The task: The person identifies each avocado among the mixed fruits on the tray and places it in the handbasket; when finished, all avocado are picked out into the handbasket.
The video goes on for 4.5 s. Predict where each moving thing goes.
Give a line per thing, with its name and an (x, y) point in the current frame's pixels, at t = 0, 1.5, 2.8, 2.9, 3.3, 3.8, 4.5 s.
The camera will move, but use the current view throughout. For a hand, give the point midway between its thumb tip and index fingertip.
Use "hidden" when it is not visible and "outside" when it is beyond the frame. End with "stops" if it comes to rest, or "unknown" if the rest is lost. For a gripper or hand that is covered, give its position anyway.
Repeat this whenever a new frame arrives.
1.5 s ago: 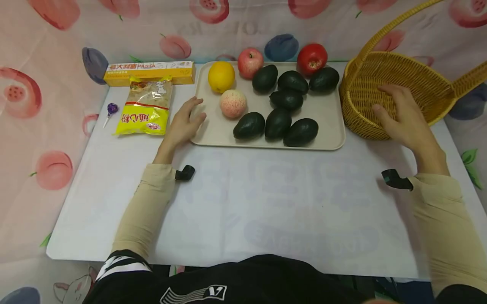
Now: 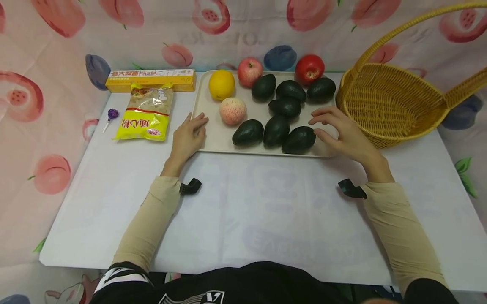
dark green avocado: (299, 140) (329, 116) (383, 108) (383, 110) (377, 112) (372, 115) (371, 117)
right hand: (314, 131) (331, 118) (387, 105) (387, 106) (384, 110) (379, 111) (377, 113)

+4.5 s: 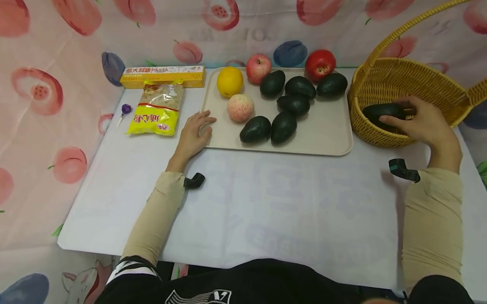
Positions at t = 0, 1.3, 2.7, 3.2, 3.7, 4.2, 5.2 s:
dark green avocado: (283, 127) (283, 127) (283, 127) (283, 127) (283, 127) (286, 131) (294, 130)
right hand: (391, 110) (387, 111) (354, 111) (320, 124) (286, 132) (290, 132) (296, 131)

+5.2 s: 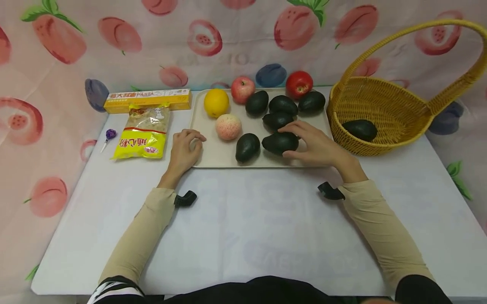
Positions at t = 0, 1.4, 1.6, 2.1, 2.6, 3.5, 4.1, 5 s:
dark green avocado: (280, 143) (353, 116) (356, 117) (363, 109) (356, 106) (348, 117) stops
right hand: (282, 144) (358, 116) (361, 115) (368, 107) (360, 104) (355, 114) (356, 108) (338, 108)

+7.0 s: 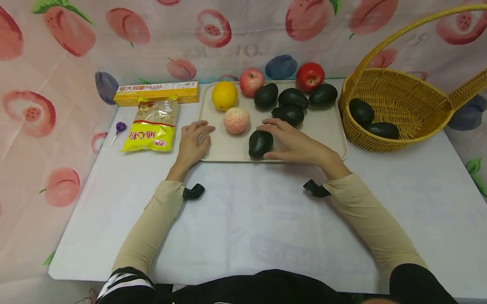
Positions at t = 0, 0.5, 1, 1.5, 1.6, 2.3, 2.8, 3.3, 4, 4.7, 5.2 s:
dark green avocado: (260, 144) (260, 148) (262, 148) (274, 134) (275, 132) (302, 126) (326, 121) (347, 115) (373, 107) (392, 102) (400, 104)
right hand: (262, 144) (255, 149) (258, 149) (268, 136) (270, 135) (294, 129) (316, 123) (338, 115) (366, 108) (386, 100) (398, 98)

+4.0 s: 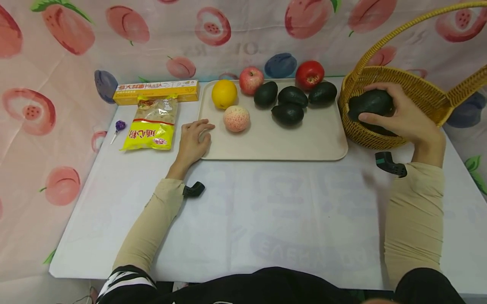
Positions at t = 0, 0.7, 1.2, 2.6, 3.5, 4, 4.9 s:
dark green avocado: (373, 105) (392, 99) (399, 102) (396, 111) (395, 111) (402, 111) (402, 111)
right hand: (366, 105) (386, 97) (397, 96) (398, 107) (400, 103) (391, 97) (355, 103)

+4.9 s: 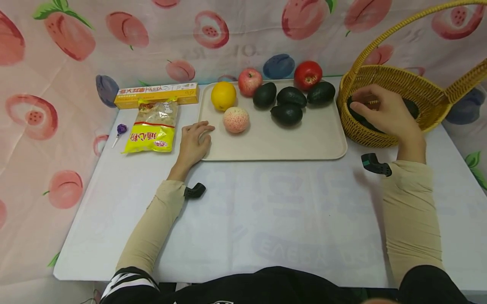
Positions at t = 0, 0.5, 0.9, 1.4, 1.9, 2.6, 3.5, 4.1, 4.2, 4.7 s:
dark green avocado: (287, 114) (287, 114) (287, 114) (287, 114) (286, 115) (296, 112) (316, 103) (331, 99) (335, 99) (352, 95)
right hand: (352, 102) (332, 106) (310, 113) (297, 112) (291, 116) (296, 112) (315, 102) (332, 98) (336, 98) (357, 95)

